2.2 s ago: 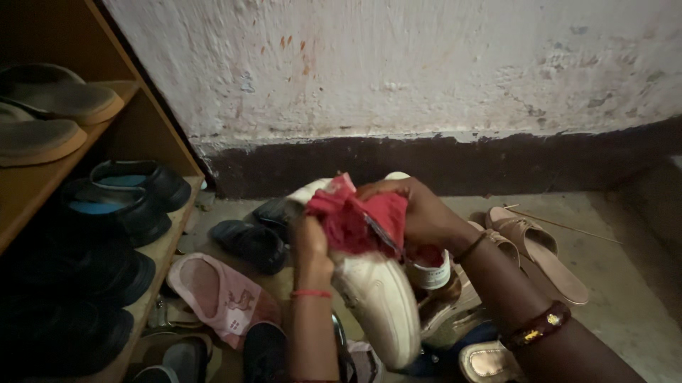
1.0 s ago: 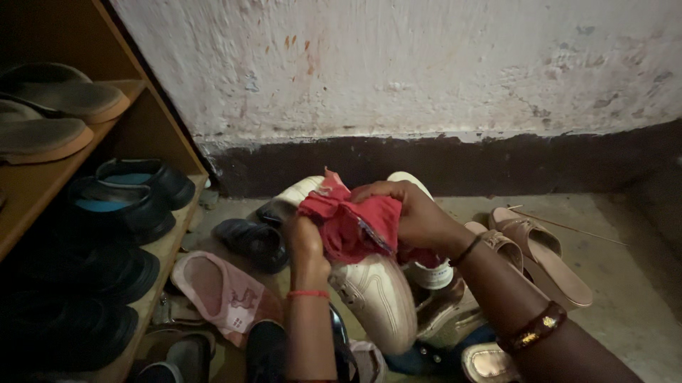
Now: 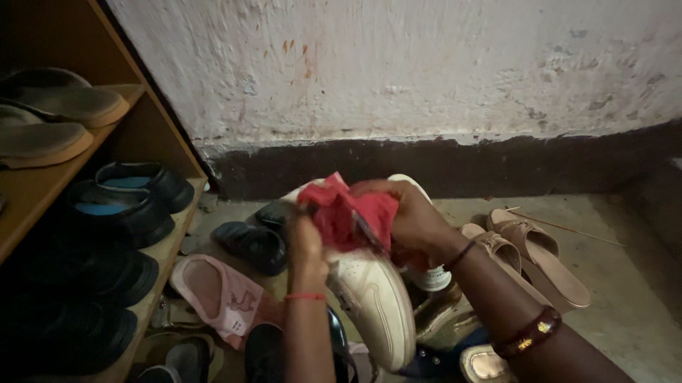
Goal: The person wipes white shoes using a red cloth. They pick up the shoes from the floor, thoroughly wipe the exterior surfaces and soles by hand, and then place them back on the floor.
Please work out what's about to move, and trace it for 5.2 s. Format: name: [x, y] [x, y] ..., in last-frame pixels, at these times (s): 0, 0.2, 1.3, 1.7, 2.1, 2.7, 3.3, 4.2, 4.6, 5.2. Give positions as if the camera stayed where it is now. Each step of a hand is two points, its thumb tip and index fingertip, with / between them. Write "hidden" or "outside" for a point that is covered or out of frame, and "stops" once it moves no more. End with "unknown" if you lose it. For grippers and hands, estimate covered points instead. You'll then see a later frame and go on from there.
cream-white lace-up sneaker: [359, 272] [364, 275] [356, 267] [367, 275] [378, 280] [383, 281] [364, 275] [372, 275] [364, 268] [367, 272]
red cloth: [350, 215] [354, 212] [348, 215] [354, 208] [371, 189] [377, 185] [359, 197] [367, 189] [353, 212] [356, 204]
left hand: [308, 215]/[318, 207] [315, 212]/[328, 213] [309, 209]/[317, 204] [325, 213]/[333, 214] [342, 214]/[349, 218] [351, 217]/[356, 227] [323, 210]/[333, 213] [339, 207]/[340, 213] [303, 209]/[322, 208] [317, 206]/[326, 198]
right hand: [358, 228]/[349, 201] [357, 213]/[352, 188] [355, 219]/[346, 199] [356, 220]/[348, 192] [373, 191]/[373, 165] [385, 190]/[385, 157] [364, 205]/[358, 175] [368, 195]/[373, 164] [362, 221]/[352, 191] [358, 207]/[355, 179]

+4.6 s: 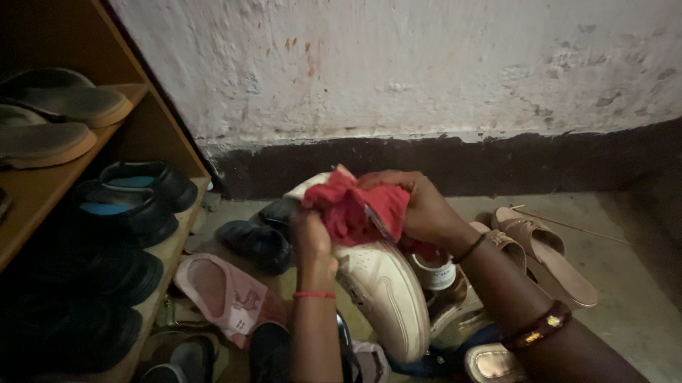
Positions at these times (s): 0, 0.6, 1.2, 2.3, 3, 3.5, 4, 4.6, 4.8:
cream-white lace-up sneaker: [368, 266] [370, 270] [384, 274] [387, 281] [384, 276] [387, 277] [389, 277] [388, 270] [370, 267]
red cloth: [357, 210] [359, 201] [375, 181] [375, 182] [370, 186] [379, 176] [381, 178] [375, 181] [355, 197]
left hand: [306, 207]/[325, 205] [320, 204]/[329, 196] [343, 208]/[348, 216] [344, 204]/[351, 207] [336, 208]/[339, 201] [346, 209]/[349, 218] [348, 207]/[353, 212] [339, 194]/[344, 191] [308, 191]/[323, 178]
right hand: [365, 218]/[356, 189] [362, 205]/[358, 176] [376, 186]/[381, 157] [375, 192]/[378, 161] [376, 200]/[371, 167] [378, 181]/[383, 151] [386, 183]/[384, 155] [377, 185]/[380, 156] [359, 213]/[354, 180]

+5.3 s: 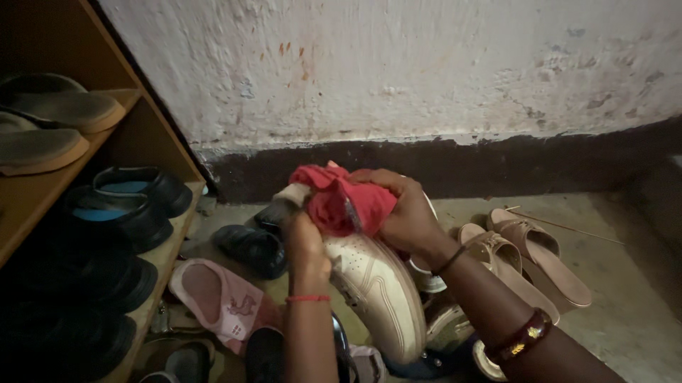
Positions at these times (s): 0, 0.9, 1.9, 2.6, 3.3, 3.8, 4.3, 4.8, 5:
cream-white lace-up sneaker: [362, 268] [372, 275] [376, 283] [362, 274] [346, 266] [346, 261] [355, 260] [329, 235] [332, 239]
red cloth: [345, 201] [357, 189] [377, 184] [348, 205] [341, 219] [344, 224] [346, 218] [385, 192] [380, 197]
left hand: [312, 203]/[318, 191] [325, 204]/[331, 198] [348, 213]/[351, 222] [304, 203]/[320, 202] [291, 206]/[300, 198] [291, 212]/[305, 204] [295, 211]/[308, 210] [260, 235]/[274, 223] [268, 226]/[284, 215]
right hand: [349, 221]/[349, 185] [357, 199]/[363, 167] [381, 187]/[383, 156] [360, 215]/[352, 191] [347, 229]/[338, 203] [354, 232]/[342, 209] [359, 231]/[347, 205] [407, 229]/[387, 170] [391, 233]/[376, 178]

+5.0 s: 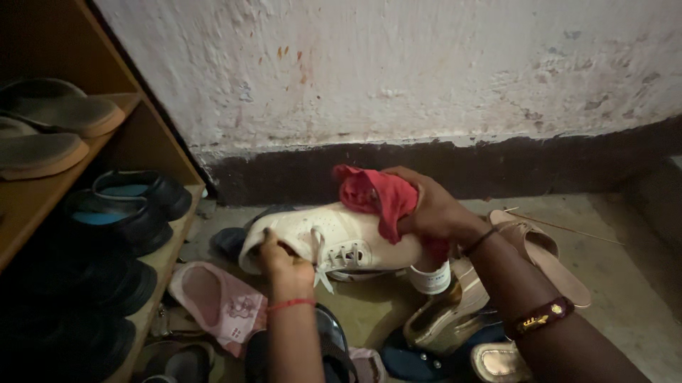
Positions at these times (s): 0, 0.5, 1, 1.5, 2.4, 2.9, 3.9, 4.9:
cream-white lace-up sneaker: [332, 240] [351, 237] [356, 226] [350, 229] [357, 215] [358, 215] [341, 237] [356, 277]
red cloth: [379, 198] [386, 189] [422, 156] [377, 176] [381, 195] [408, 169] [355, 192] [379, 182]
left hand: [269, 228]/[284, 217] [345, 216]/[352, 216] [323, 212]/[339, 211] [322, 225]/[333, 219] [321, 222]/[321, 214] [322, 224]/[331, 214] [319, 223]/[328, 220] [341, 287]/[348, 269]
right hand: [391, 233]/[376, 180] [391, 206]/[393, 173] [416, 175]/[423, 147] [374, 201]/[380, 170] [380, 226]/[397, 195] [408, 200]/[429, 168] [366, 218]/[356, 190] [403, 201]/[392, 169]

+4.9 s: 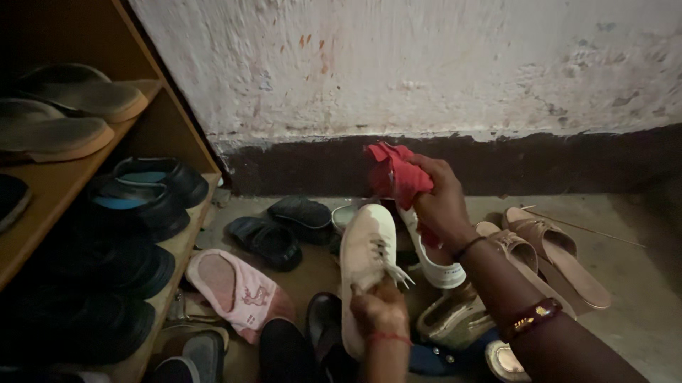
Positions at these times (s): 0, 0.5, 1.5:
cream-white lace-up sneaker: [369, 271] [370, 283] [383, 273]
red cloth: [397, 177] [422, 184] [436, 215]
left hand: [354, 280]/[360, 262] [408, 237]/[397, 229] [383, 286]/[349, 255]
right hand: [421, 196]/[411, 163] [434, 201]/[432, 167] [396, 253]/[389, 251]

